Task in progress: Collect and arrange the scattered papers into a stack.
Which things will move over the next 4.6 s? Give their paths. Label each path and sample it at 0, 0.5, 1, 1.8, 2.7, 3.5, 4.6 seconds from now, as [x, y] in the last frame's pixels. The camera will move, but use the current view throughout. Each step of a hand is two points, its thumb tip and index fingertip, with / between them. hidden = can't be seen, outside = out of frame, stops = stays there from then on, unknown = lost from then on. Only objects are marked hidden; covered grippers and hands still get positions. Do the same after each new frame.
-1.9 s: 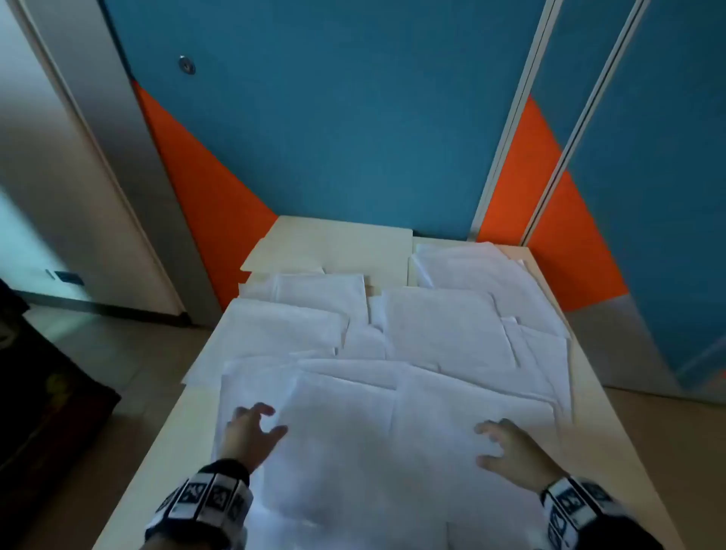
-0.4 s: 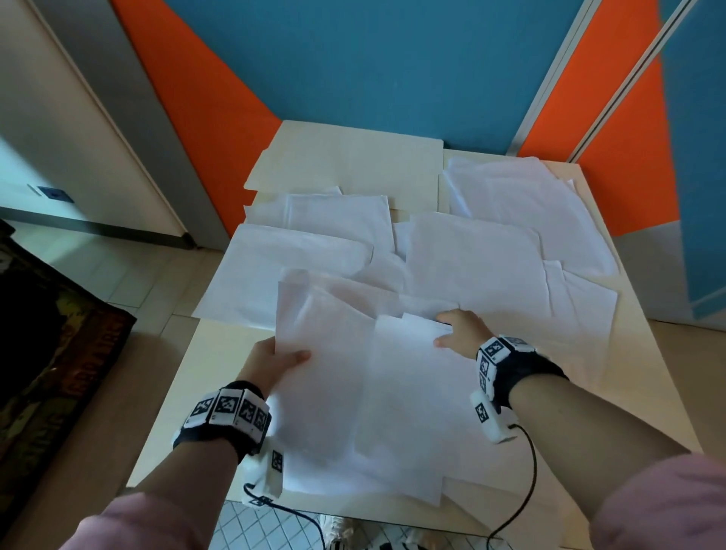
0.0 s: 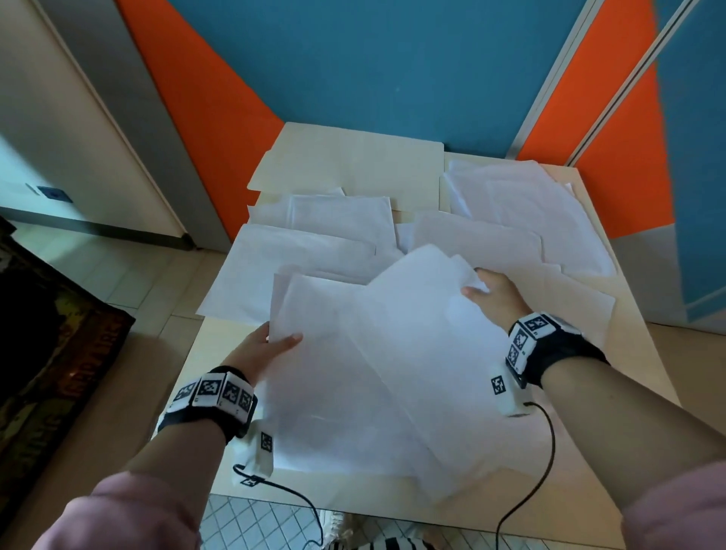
stack of white papers: [386, 369] [378, 362] [367, 360] [361, 360] [305, 333] [309, 287] [302, 284]
left hand: [305, 336]/[298, 328] [327, 333]/[318, 323] [304, 311]/[296, 321] [293, 321]/[294, 338] [264, 326]/[257, 310] [250, 290]/[251, 270] [257, 281]/[246, 289]
right hand: [463, 287]/[460, 275] [432, 321]/[430, 303] [429, 334]/[429, 320] [425, 329]/[422, 312] [447, 350]/[453, 324] [430, 248]/[413, 254] [565, 247]/[547, 253]

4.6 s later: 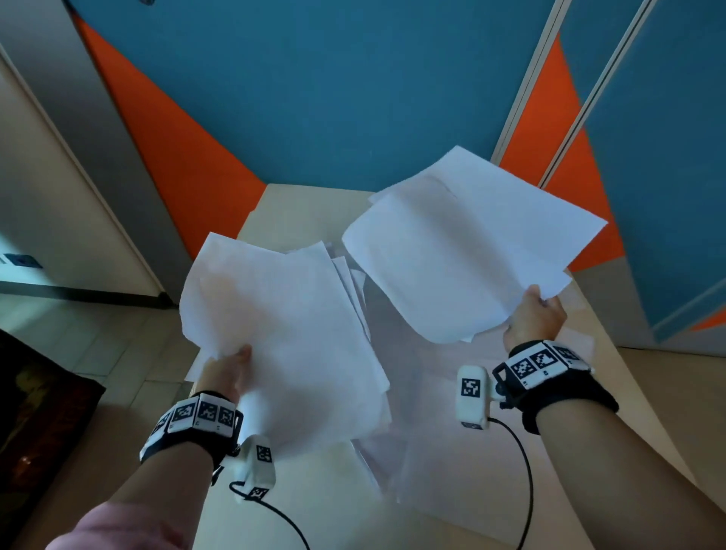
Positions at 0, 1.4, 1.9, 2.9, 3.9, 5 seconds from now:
stack of white papers: [293, 340] [334, 356] [325, 361] [326, 358] [344, 347] [325, 346]
bunch of white sheets: [474, 314] [474, 314] [474, 314] [474, 314] [479, 340] [511, 236]
left hand: [249, 341]/[236, 350] [300, 369]/[286, 367] [300, 362]/[298, 365] [291, 361]/[293, 362] [310, 356]/[310, 354] [298, 346]/[282, 350]
right hand: [536, 290]/[522, 296] [387, 379]/[392, 378] [390, 402]/[383, 385] [487, 414]/[497, 403] [474, 312]/[469, 276] [574, 206]/[564, 198]

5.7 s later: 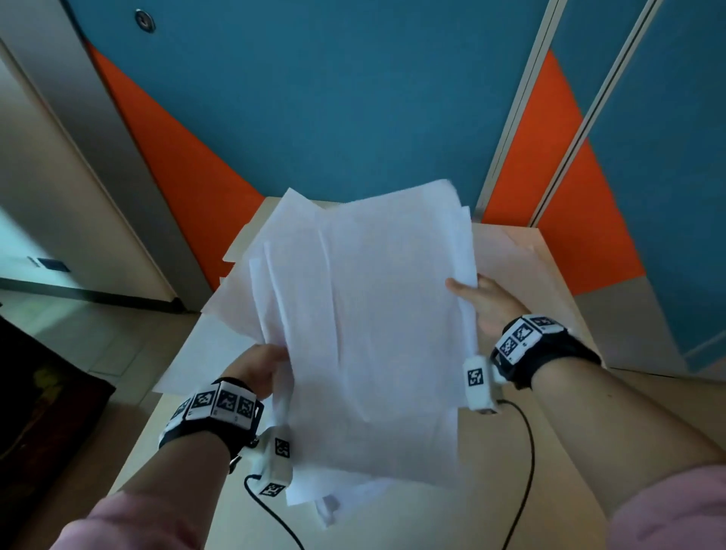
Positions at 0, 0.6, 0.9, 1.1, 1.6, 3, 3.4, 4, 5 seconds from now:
stack of white papers: [363, 340] [358, 373] [370, 371] [368, 360] [387, 340] [394, 319] [366, 322] [351, 319] [352, 318]
bunch of white sheets: [510, 259] [510, 259] [510, 259] [510, 259] [510, 259] [510, 259] [510, 259] [486, 279] [423, 294]
left hand: [295, 357]/[307, 356] [324, 367]/[322, 363] [330, 361]/[322, 361] [326, 348]/[302, 350] [349, 328]/[330, 332] [346, 302]/[342, 314] [339, 322]/[329, 324] [320, 320]/[313, 324] [324, 319]/[320, 319]
right hand: [446, 282]/[441, 279] [393, 341]/[386, 325] [410, 332]/[402, 326] [444, 304]/[440, 311] [498, 317]/[501, 330] [435, 298]/[436, 288] [438, 280]/[440, 288] [490, 307]/[541, 295] [456, 320]/[448, 297]

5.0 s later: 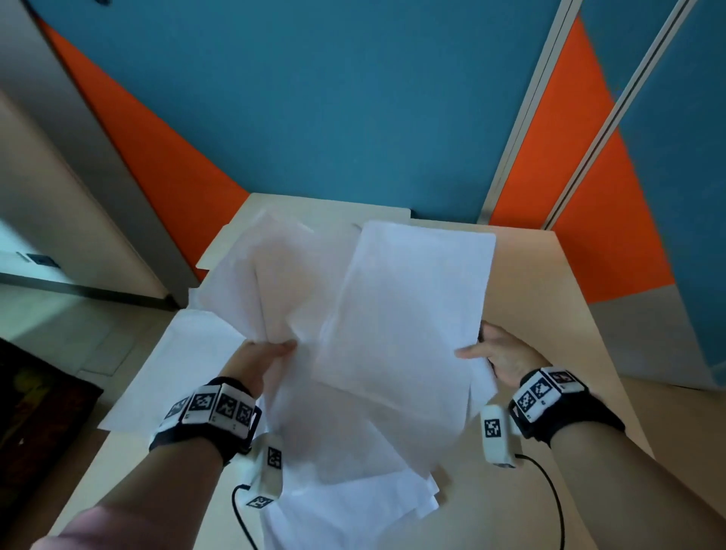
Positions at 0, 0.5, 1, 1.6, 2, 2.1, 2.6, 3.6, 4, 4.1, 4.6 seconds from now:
stack of white papers: [329, 346] [342, 390] [338, 409] [349, 377] [442, 352] [449, 347] [449, 355] [426, 352] [443, 356] [445, 356] [429, 367]
bunch of white sheets: [176, 369] [176, 369] [176, 369] [176, 369] [176, 369] [176, 369] [176, 369] [237, 378] [227, 403] [232, 429] [254, 417]
left hand: [294, 349]/[292, 346] [281, 372]/[284, 372] [267, 357]/[289, 375] [297, 353]/[308, 340] [263, 399]/[230, 397] [280, 427]/[222, 419] [227, 396]/[206, 408] [175, 372]/[174, 381] [169, 363]/[168, 362] [178, 380]/[175, 381] [189, 358]/[171, 382]
right hand: [451, 352]/[443, 321] [409, 383]/[407, 354] [413, 387]/[397, 347] [387, 377]/[401, 349] [480, 338]/[483, 305] [476, 321]/[489, 304] [470, 331]/[493, 314] [445, 326]/[480, 312] [456, 321]/[489, 305] [460, 324]/[491, 310] [434, 340]/[475, 311]

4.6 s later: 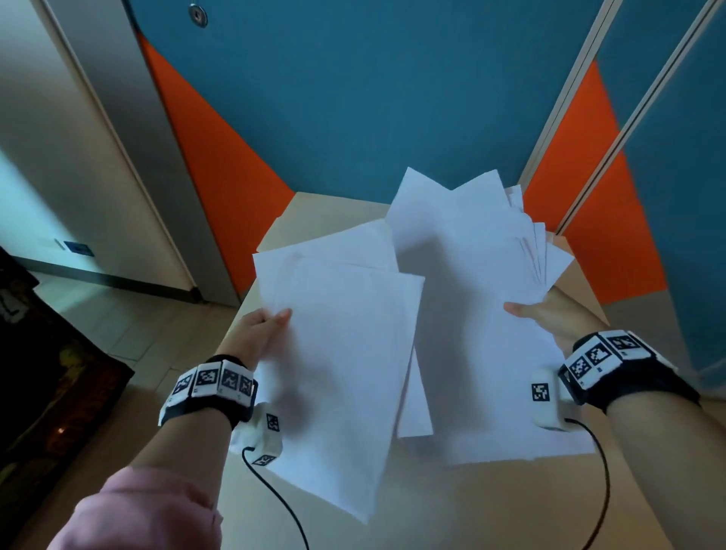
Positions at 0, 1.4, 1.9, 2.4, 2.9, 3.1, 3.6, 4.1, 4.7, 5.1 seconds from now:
stack of white papers: [482, 323] [501, 351] [509, 348] [469, 348] [502, 358] [519, 359] [520, 361] [513, 356] [529, 355] [504, 365]
bunch of white sheets: hidden [366, 366] [355, 340] [448, 356] hidden hidden hidden hidden hidden hidden
bunch of white sheets: hidden [325, 267] [325, 267] [325, 267] [325, 267] [387, 320] [386, 315] [387, 324] [446, 283] [456, 264]
left hand: [289, 310]/[276, 327] [335, 349]/[314, 339] [309, 323]/[295, 324] [414, 349]/[408, 337] [397, 324]/[375, 330] [375, 360]/[324, 340] [332, 338]/[313, 349] [332, 345]/[318, 341] [357, 308]/[356, 289] [385, 304]/[392, 286]
right hand: [492, 297]/[517, 283] [542, 335]/[571, 334] [550, 332]/[583, 329] [516, 310]/[531, 318] [543, 354]/[560, 353] [573, 364]/[590, 365] [562, 355]/[584, 358] [561, 351]/[588, 351] [549, 334]/[574, 335] [527, 356]/[531, 353]

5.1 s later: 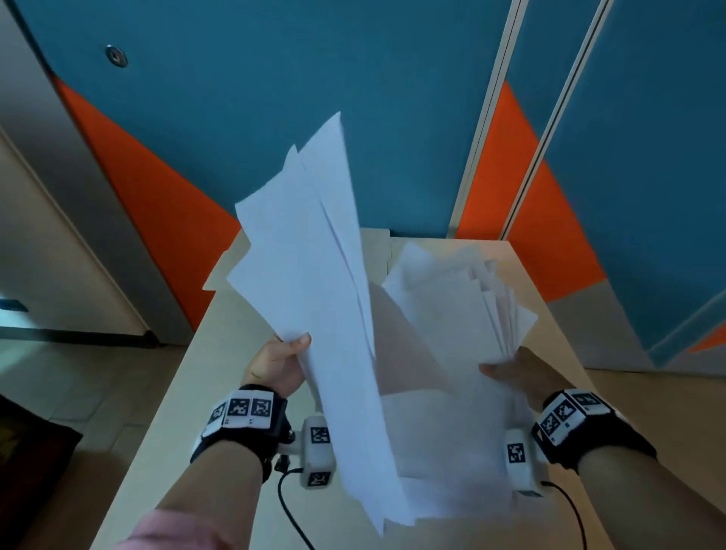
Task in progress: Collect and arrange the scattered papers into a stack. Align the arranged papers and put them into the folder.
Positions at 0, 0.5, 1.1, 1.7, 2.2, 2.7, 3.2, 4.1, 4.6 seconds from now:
stack of white papers: [454, 380] [405, 386] [401, 291] [395, 325] [389, 326] [391, 328] [392, 331] [388, 313] [384, 325]
left hand: [322, 337]/[332, 317] [346, 388]/[345, 375] [360, 323]/[351, 304] [354, 340]/[337, 299] [346, 336]/[343, 327] [347, 335]/[342, 321] [354, 336]/[349, 316] [351, 304]/[347, 294] [351, 329]/[343, 301]
right hand: [473, 369]/[478, 364] [468, 351]/[499, 343] [451, 320]/[458, 301] [436, 354]/[439, 328] [480, 305]/[477, 284] [463, 371]/[456, 360] [437, 360]/[439, 324] [434, 308]/[442, 287] [418, 325]/[427, 299]

